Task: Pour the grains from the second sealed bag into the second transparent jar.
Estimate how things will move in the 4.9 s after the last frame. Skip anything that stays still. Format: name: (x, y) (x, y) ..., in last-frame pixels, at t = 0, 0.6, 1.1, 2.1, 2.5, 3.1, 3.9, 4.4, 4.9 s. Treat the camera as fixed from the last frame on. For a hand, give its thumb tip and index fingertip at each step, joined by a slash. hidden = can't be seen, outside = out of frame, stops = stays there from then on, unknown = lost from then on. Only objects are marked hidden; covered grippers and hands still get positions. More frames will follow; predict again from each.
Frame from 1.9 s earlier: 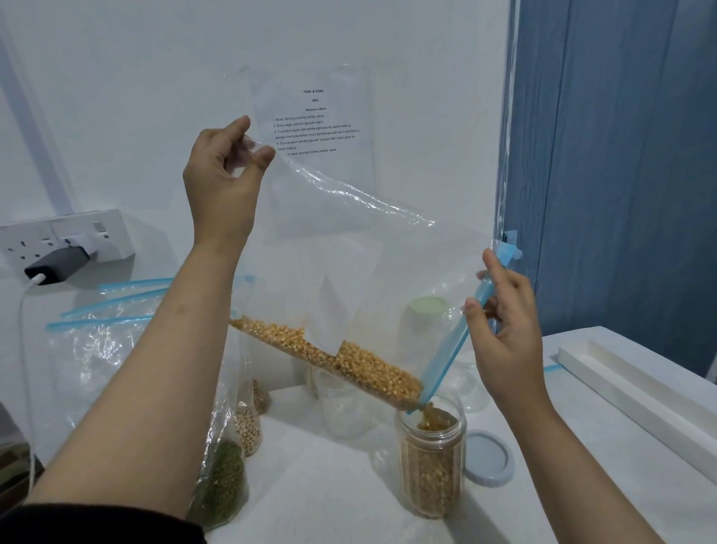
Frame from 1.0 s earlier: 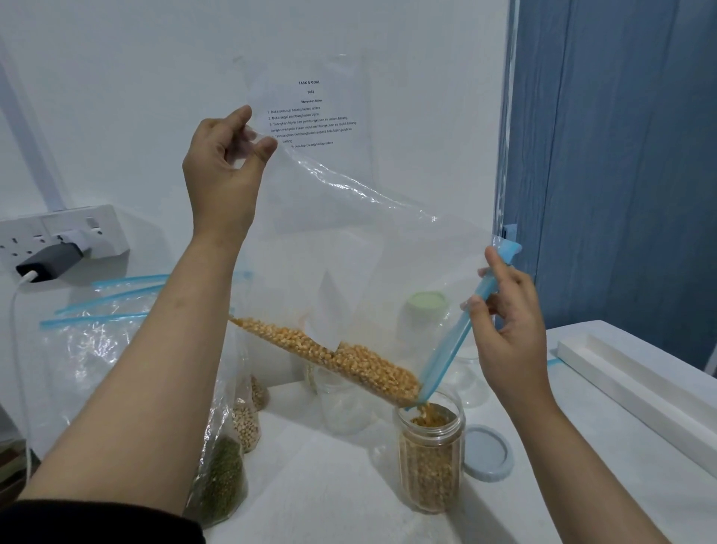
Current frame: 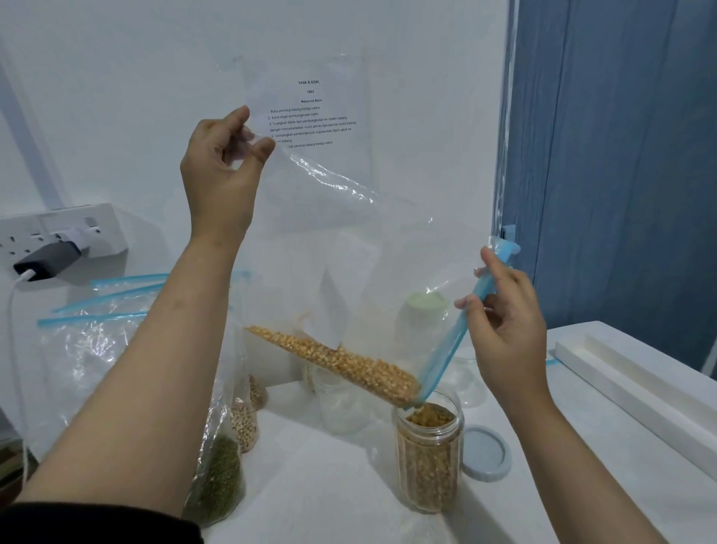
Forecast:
left hand: (265, 141)/(243, 109) (245, 144)/(246, 114) (249, 144)/(251, 113) (258, 140)/(261, 108) (262, 141)/(263, 110) (264, 138)/(265, 107) stops
right hand: (469, 295)/(482, 250) (475, 295)/(486, 252) (477, 294)/(489, 252) (484, 299)/(510, 245) (490, 302)/(522, 244) (482, 259)/(473, 218) (493, 262)/(485, 220) stops

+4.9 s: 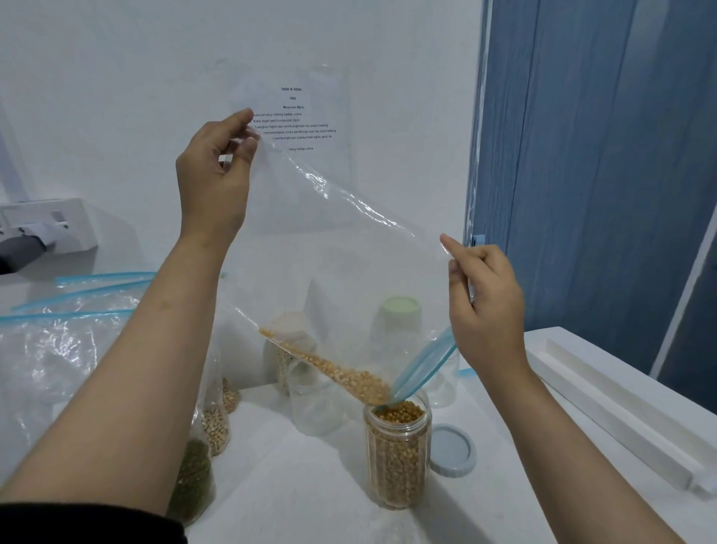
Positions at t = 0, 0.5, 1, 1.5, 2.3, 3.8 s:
clear zip bag with blue seal: (334, 277) (334, 277) (335, 277) (339, 275) (337, 274) (336, 262)
left hand: (250, 143)/(251, 115) (247, 143)/(250, 115) (251, 144)/(253, 116) (260, 140)/(262, 113) (237, 187)/(240, 174) (249, 239)/(213, 230)
right hand: (460, 263)/(452, 230) (462, 262)/(449, 230) (463, 263)/(449, 235) (412, 255)/(411, 211) (434, 239)/(423, 218) (454, 244)/(442, 225)

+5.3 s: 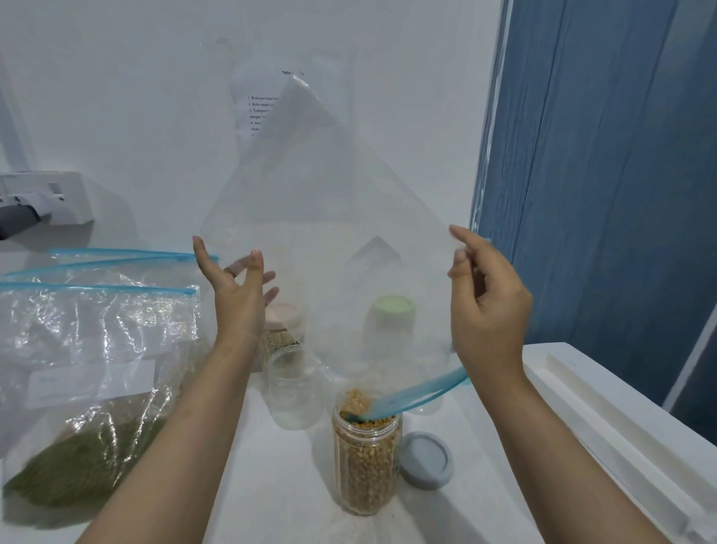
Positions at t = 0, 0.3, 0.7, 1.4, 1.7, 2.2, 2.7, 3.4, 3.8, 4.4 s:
clear zip bag with blue seal: (334, 252) (335, 251) (344, 250) (365, 253) (377, 251) (389, 248) (404, 246) (393, 250) (399, 253) (413, 274)
left hand: (256, 248)/(198, 236) (259, 247)/(202, 226) (262, 246)/(204, 223) (306, 269)/(244, 244) (320, 266)/(259, 233) (337, 258)/(274, 218) (349, 256)/(287, 210) (344, 257)/(282, 212) (351, 258)/(294, 213) (345, 358)/(316, 302)
right hand: (463, 254)/(458, 225) (456, 258)/(453, 226) (460, 258)/(464, 227) (478, 274)/(479, 252) (472, 289)/(488, 259) (487, 295)/(502, 268) (490, 297)/(506, 273) (477, 291)/(494, 266) (476, 293)/(493, 270) (479, 300)/(494, 283)

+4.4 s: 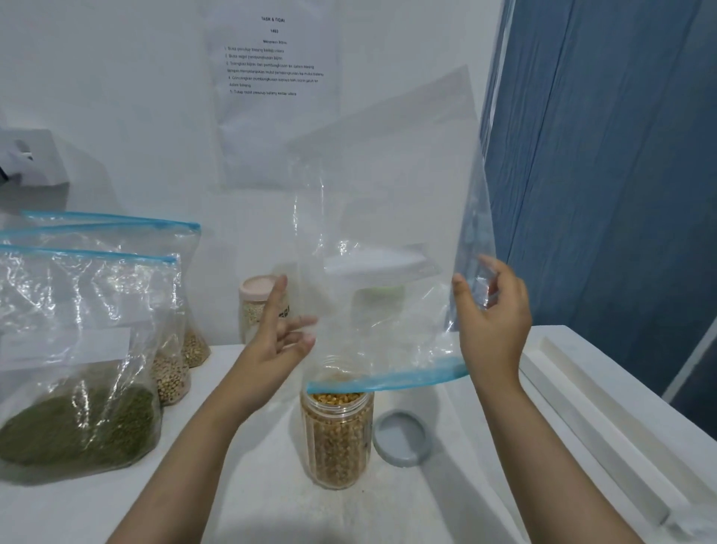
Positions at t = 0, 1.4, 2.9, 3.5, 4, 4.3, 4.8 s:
clear zip bag with blue seal: (390, 245) (394, 217) (498, 327) (525, 367) (516, 412) (528, 421) (536, 431)
left hand: (314, 332)/(284, 272) (319, 362)/(337, 304) (446, 265)/(419, 241) (493, 357)/(463, 333) (485, 398)/(453, 375) (517, 419)/(476, 402) (529, 460)/(485, 436)
right hand: (461, 275)/(479, 257) (473, 266)/(491, 246) (599, 291)/(599, 298) (605, 363)/(610, 361) (595, 395)/(597, 336) (624, 401)/(601, 348) (641, 420)/(629, 400)

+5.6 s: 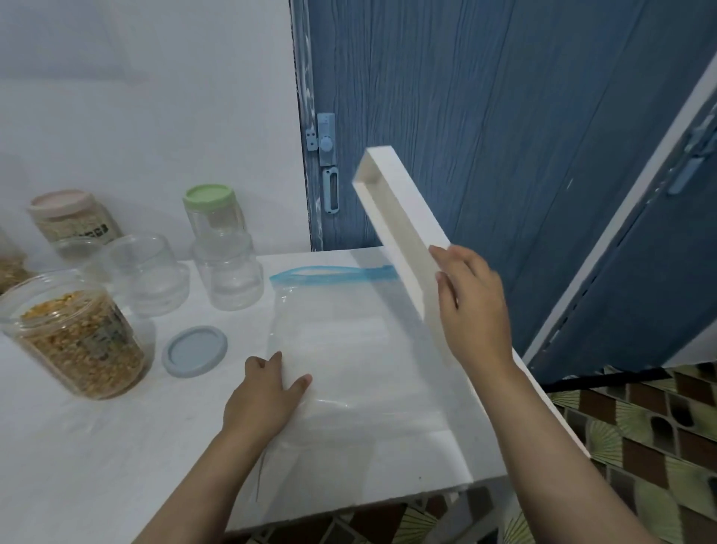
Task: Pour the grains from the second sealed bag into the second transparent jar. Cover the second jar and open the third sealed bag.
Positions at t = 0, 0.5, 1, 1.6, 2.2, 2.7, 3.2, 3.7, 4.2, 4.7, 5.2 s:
clear jar of corn kernels: (77, 337) (77, 337) (77, 337) (77, 337) (94, 341) (90, 343) (89, 346) (93, 346) (90, 347) (81, 347) (83, 349)
pale blue jar lid: (195, 351) (195, 351) (195, 351) (195, 351) (178, 347) (26, 290) (41, 294) (54, 297) (55, 299) (53, 299) (63, 300)
long white tray: (414, 247) (329, 360) (401, 347) (421, 338) stops
left hand: (306, 369)/(280, 355) (306, 374)/(284, 348) (306, 377)/(285, 350) (137, 330)/(144, 297) outside/(4, 283) outside/(30, 257) outside/(31, 267) outside/(44, 267) outside/(24, 268) outside/(33, 265) (22, 293)/(44, 268)
right hand: (447, 275)/(435, 249) (366, 377)/(335, 323) (435, 364)/(407, 314) (253, 320)/(242, 295) (152, 358)/(192, 331) outside/(56, 267) (76, 271)/(75, 266) (98, 265)/(91, 265) (100, 273)/(91, 279) (103, 277)/(92, 273) (93, 282)/(88, 279)

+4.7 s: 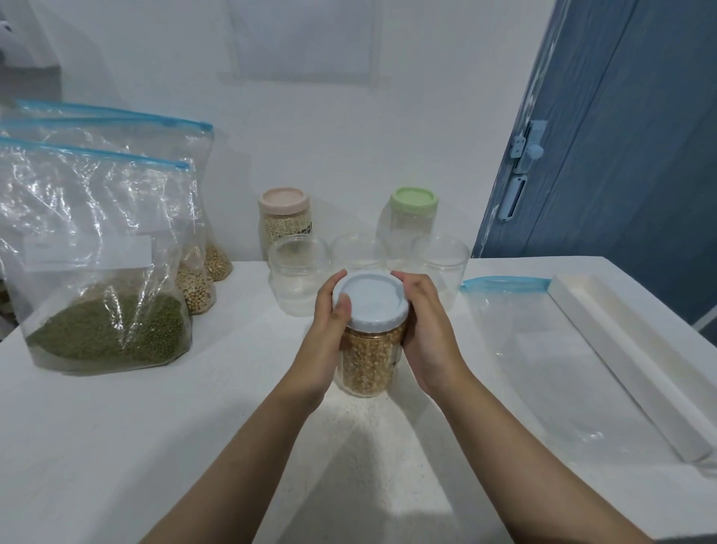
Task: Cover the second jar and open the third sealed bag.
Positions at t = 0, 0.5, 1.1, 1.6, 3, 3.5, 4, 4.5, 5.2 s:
clear jar of corn kernels: (369, 345) (368, 347) (365, 188) (356, 194) (352, 224) stops
pale blue jar lid: (371, 299) (370, 301) (363, 126) (353, 159) (353, 198) stops
clear jar with green lid: (411, 227) (411, 227) (411, 227) (411, 227) (411, 227) (416, 220) (458, 160) (349, 323) (321, 353)
left hand: (346, 282)/(350, 265) (343, 292)/(354, 269) (333, 114)/(347, 102) (329, 155)/(341, 148) (401, 175)/(391, 158) (408, 194)/(392, 186) (445, 135)/(423, 111) (320, 297)/(316, 271) (313, 363)/(288, 305)
right hand: (403, 281)/(387, 276) (398, 285)/(385, 281) (400, 109)/(380, 105) (377, 152)/(365, 146) (445, 163)/(433, 159) (428, 191)/(431, 183) (482, 129)/(488, 101) (365, 294)/(365, 265) (327, 342)/(338, 300)

